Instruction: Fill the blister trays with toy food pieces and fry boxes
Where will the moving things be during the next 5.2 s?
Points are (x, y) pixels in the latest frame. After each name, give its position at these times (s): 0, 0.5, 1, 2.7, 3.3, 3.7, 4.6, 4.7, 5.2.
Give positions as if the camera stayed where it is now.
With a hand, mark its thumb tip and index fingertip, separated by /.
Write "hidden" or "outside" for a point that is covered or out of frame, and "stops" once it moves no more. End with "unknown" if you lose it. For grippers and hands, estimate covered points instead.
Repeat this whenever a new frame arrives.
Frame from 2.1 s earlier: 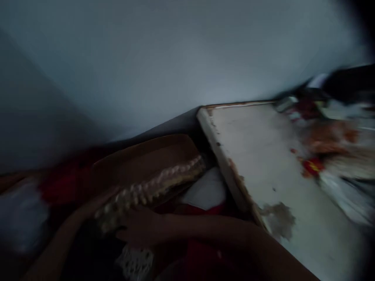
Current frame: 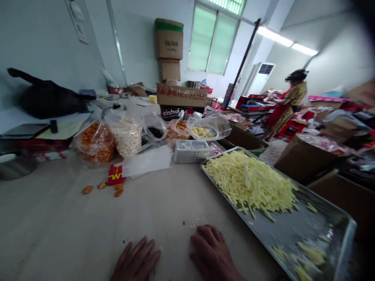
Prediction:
stack of clear blister trays: (191, 151) (185, 151) (180, 150) outside outside outside outside outside (142, 257)
right hand: (196, 252)/(191, 238) (192, 155)/(185, 137) (189, 157)/(184, 139) outside outside unknown

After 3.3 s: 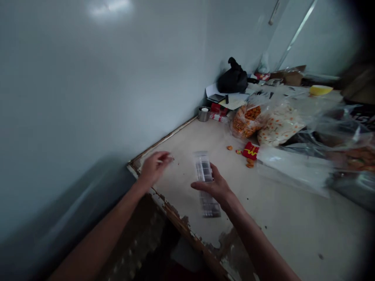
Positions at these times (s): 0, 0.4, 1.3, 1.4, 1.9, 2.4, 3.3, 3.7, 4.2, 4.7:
stack of clear blister trays: (207, 184) (208, 185) (230, 206) (227, 203) (270, 222) (262, 228) outside outside outside outside
clear blister tray: hidden hidden hidden hidden (202, 194) (193, 192) (196, 195) stops
clear blister tray: hidden hidden hidden hidden hidden hidden (225, 210) (228, 220) stops
clear blister tray: hidden hidden hidden hidden hidden hidden hidden hidden (290, 248) (287, 266)
left hand: (169, 158)/(168, 155) (200, 166)/(192, 174) (192, 185)/(191, 178) (218, 188)/(216, 191) (206, 171)/(197, 173) (203, 200)/(200, 183) (232, 201)/(222, 188) (341, 271)/(309, 264) (280, 222)/(263, 211) outside

